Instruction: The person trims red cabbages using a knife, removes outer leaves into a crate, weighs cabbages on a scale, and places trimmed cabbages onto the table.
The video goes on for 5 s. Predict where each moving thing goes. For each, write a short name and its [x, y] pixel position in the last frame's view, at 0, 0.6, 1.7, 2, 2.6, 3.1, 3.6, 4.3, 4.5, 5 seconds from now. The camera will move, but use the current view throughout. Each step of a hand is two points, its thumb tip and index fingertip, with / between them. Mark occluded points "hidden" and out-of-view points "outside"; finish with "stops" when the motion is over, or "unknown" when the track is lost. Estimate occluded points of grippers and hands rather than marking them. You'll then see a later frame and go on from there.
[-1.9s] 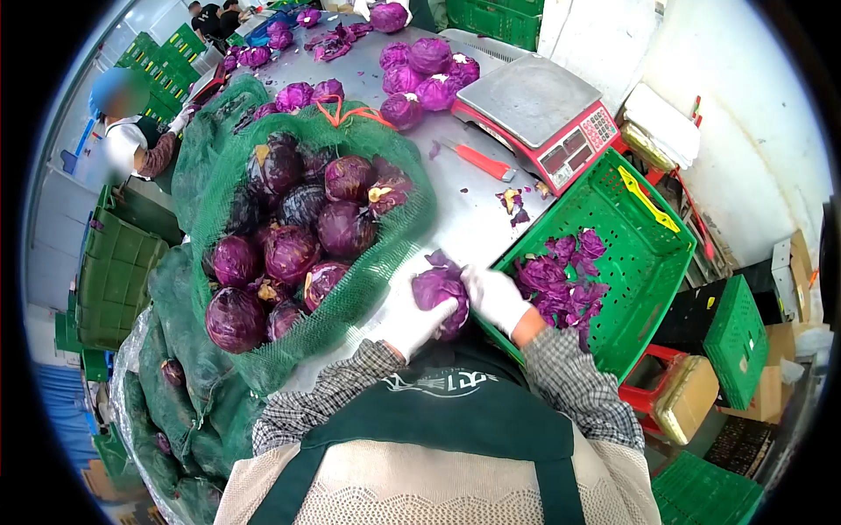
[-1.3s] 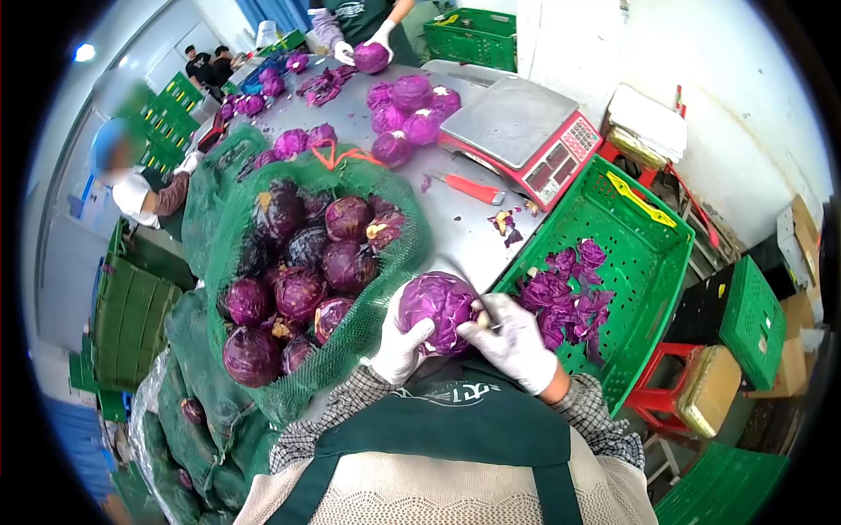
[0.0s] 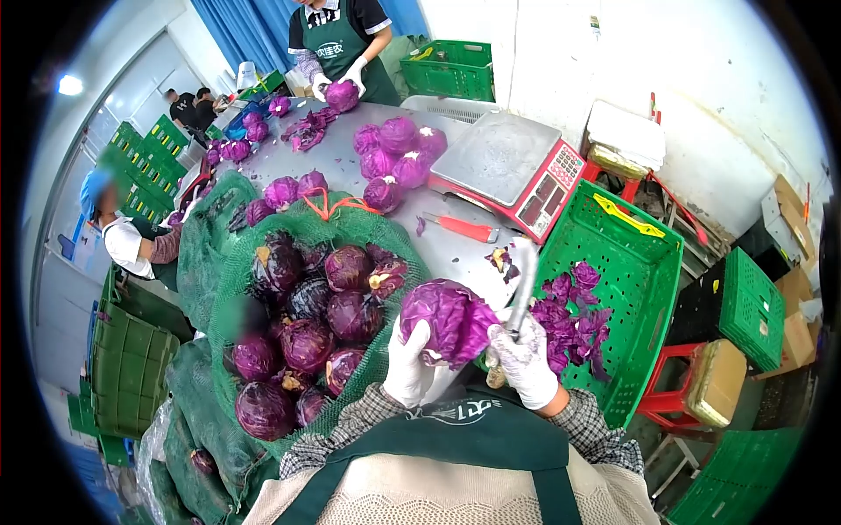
bright purple cabbage: [444, 322] [441, 319] [505, 245] [490, 134] [508, 137] [519, 127] [519, 127] [427, 146] [415, 171] [380, 205]
curved steel knife: [519, 302] [597, 322] [548, 283] [533, 278] [494, 294] [495, 301] [499, 298] [519, 257] [516, 217] [486, 219]
left hand: [422, 324]/[426, 299] [411, 303]/[449, 292] [496, 240]/[481, 228] [489, 140]/[461, 124] [502, 150]/[484, 128] [511, 153]/[490, 99] [530, 169]/[512, 109] [390, 149]/[423, 136] [381, 182]/[408, 161] [352, 230]/[368, 177]
right hand: [490, 329]/[493, 324] [574, 351]/[587, 332] [545, 288]/[556, 278] [521, 297]/[529, 279] [488, 322]/[483, 329] [493, 324]/[485, 326] [493, 323]/[488, 326] [503, 290]/[499, 286] [494, 254]/[486, 249] [435, 263]/[455, 214]

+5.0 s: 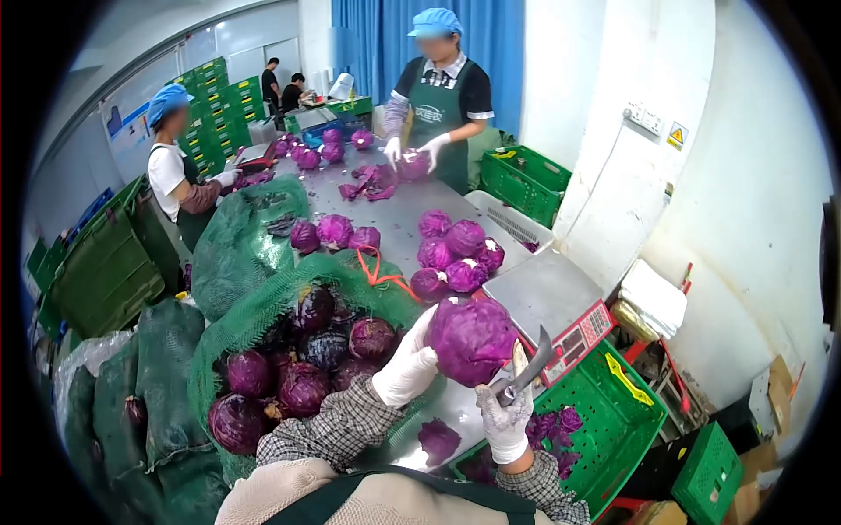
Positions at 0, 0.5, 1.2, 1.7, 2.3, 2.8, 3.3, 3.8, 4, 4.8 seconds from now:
bright purple cabbage: [470, 341] [432, 306] [405, 271] [410, 270] [422, 280] [424, 282] [421, 276] [421, 286] [425, 286] [552, 291]
curved steel knife: [531, 369] [527, 349] [484, 338] [479, 323] [445, 281] [488, 296] [442, 293] [465, 269] [503, 278] [509, 406]
left hand: [441, 354]/[457, 299] [398, 292]/[448, 291] [374, 264]/[407, 263] [392, 268]/[404, 265] [424, 285]/[408, 273] [400, 272]/[420, 272] [420, 284]/[408, 272] [428, 302]/[402, 272] [398, 272]/[423, 276] [549, 315]/[556, 274]
right hand: [474, 389]/[506, 354] [488, 356]/[495, 336] [462, 361]/[462, 350] [459, 348]/[459, 333] [445, 300]/[448, 290] [472, 321]/[471, 319] [434, 295]/[440, 283] [440, 303]/[443, 304] [477, 310]/[479, 308] [494, 428]/[494, 430]

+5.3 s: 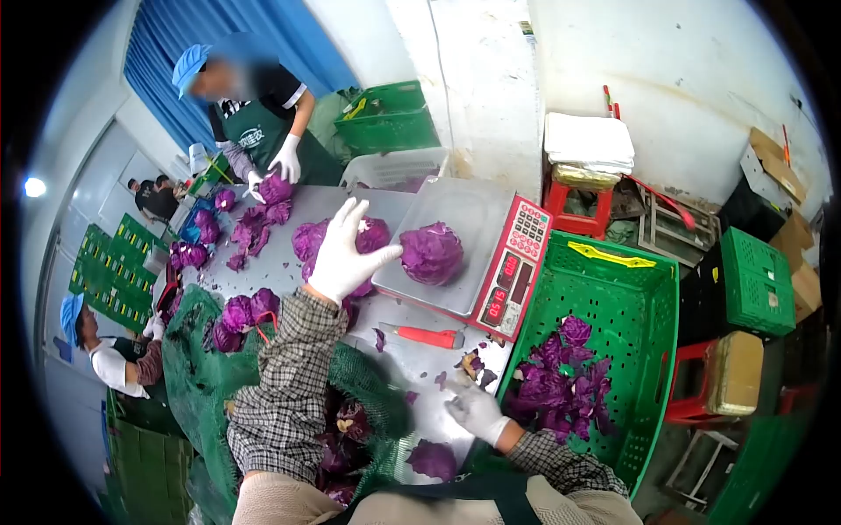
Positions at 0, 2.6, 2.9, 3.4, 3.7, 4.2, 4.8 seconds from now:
bright purple cabbage: [431, 253] hidden [257, 278] stops
curved steel knife: [470, 371] hidden [439, 379] [393, 429] [404, 385] [442, 396] [564, 371]
dark red cabbage with yellowish stem: [351, 420] [351, 420] [351, 420] [352, 422] [374, 446] [363, 431] [422, 466]

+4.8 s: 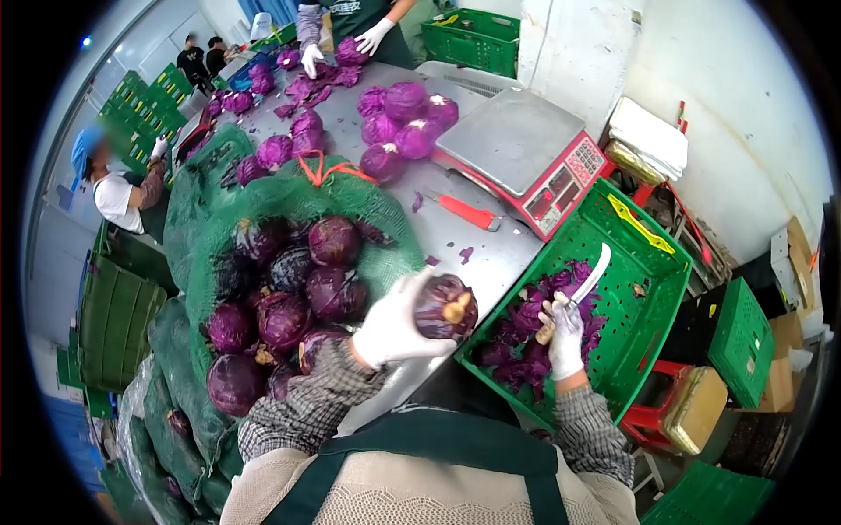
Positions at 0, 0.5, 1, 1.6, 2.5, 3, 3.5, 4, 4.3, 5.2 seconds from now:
curved steel knife: [586, 282] [496, 319] [493, 309] [501, 292] [488, 274] [438, 295] [188, 384] [121, 364] [131, 377] [467, 287]
dark red cabbage with yellowish stem: [444, 308] [472, 301] [474, 299] [454, 313] [461, 316] [422, 319] [424, 314] [426, 309] [427, 305] [446, 307]
left hand: [445, 346]/[425, 268] [488, 323]/[458, 267] [492, 316]/[453, 271] [458, 346]/[442, 285] [465, 350]/[450, 289] [423, 316]/[401, 291] [433, 312]/[413, 287] [433, 319]/[404, 288] [439, 322]/[408, 285] [454, 336]/[427, 274]
right hand: [549, 304]/[545, 297] [506, 352]/[512, 343] [508, 339]/[514, 331] [500, 325]/[499, 326] [489, 298]/[489, 292] [519, 316]/[516, 307] [357, 430]/[283, 319] [287, 446]/[214, 350] [287, 449]/[214, 342] [466, 315]/[471, 305]

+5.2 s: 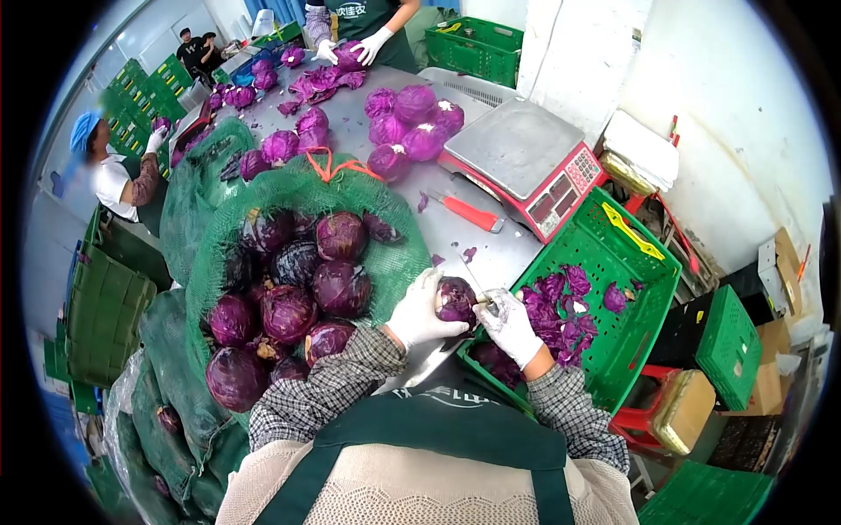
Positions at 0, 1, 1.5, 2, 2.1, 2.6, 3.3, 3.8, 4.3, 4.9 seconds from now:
curved steel knife: [476, 282] [497, 282] [508, 282] [531, 293] [507, 293] [490, 269] hidden hidden hidden [564, 308]
dark red cabbage with yellowish stem: [453, 302] [476, 305] [479, 307] [479, 307] [484, 304] [483, 302] [474, 309] [479, 301] [491, 298] [445, 309]
left hand: [462, 329]/[436, 270] [488, 334]/[456, 277] [489, 338]/[462, 276] [482, 330]/[462, 268] [485, 330]/[471, 273] [484, 324]/[477, 276] [476, 344]/[456, 273] [488, 329]/[464, 271] [495, 322]/[471, 265] [450, 338]/[417, 282]
right hand: [474, 309]/[478, 300] [489, 322]/[497, 299] [494, 314]/[500, 309] [524, 312]/[527, 301] [503, 309]/[513, 284] [500, 286]/[498, 279] [534, 313]/[549, 295] [486, 319]/[501, 294] [505, 285]/[505, 287] [548, 327]/[571, 310]

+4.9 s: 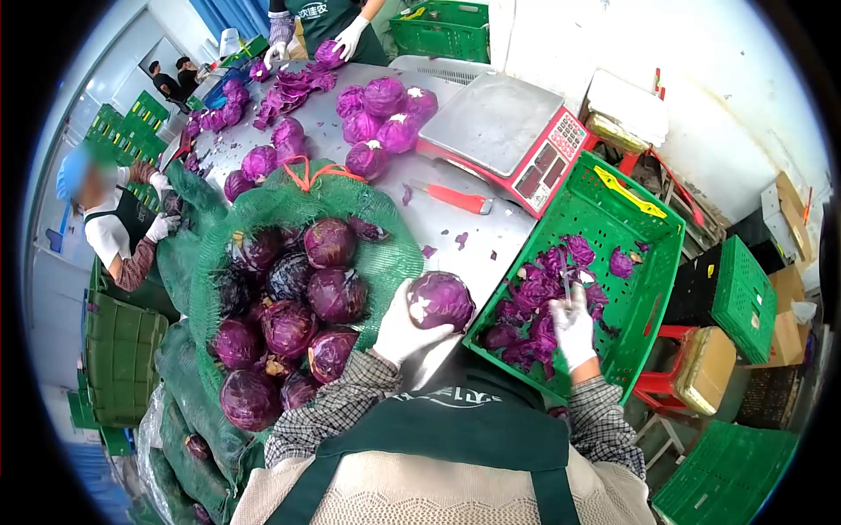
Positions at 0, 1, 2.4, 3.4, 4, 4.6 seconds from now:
curved steel knife: [566, 283] hidden [483, 273] hidden hidden [575, 258]
dark red cabbage with yellowish stem: [440, 302] [447, 283] [452, 297] [466, 299] [474, 296] [451, 309]
left hand: [449, 332]/[408, 279] [454, 315]/[421, 259] [469, 315]/[446, 265] [461, 320]/[454, 271] [475, 325]/[464, 269] [455, 342]/[427, 284]
right hand: [552, 305]/[574, 284] [502, 306]/[516, 281] [474, 311]/[479, 295] [511, 291]/[519, 270] [487, 300]/[479, 289] [566, 277]/[570, 269]

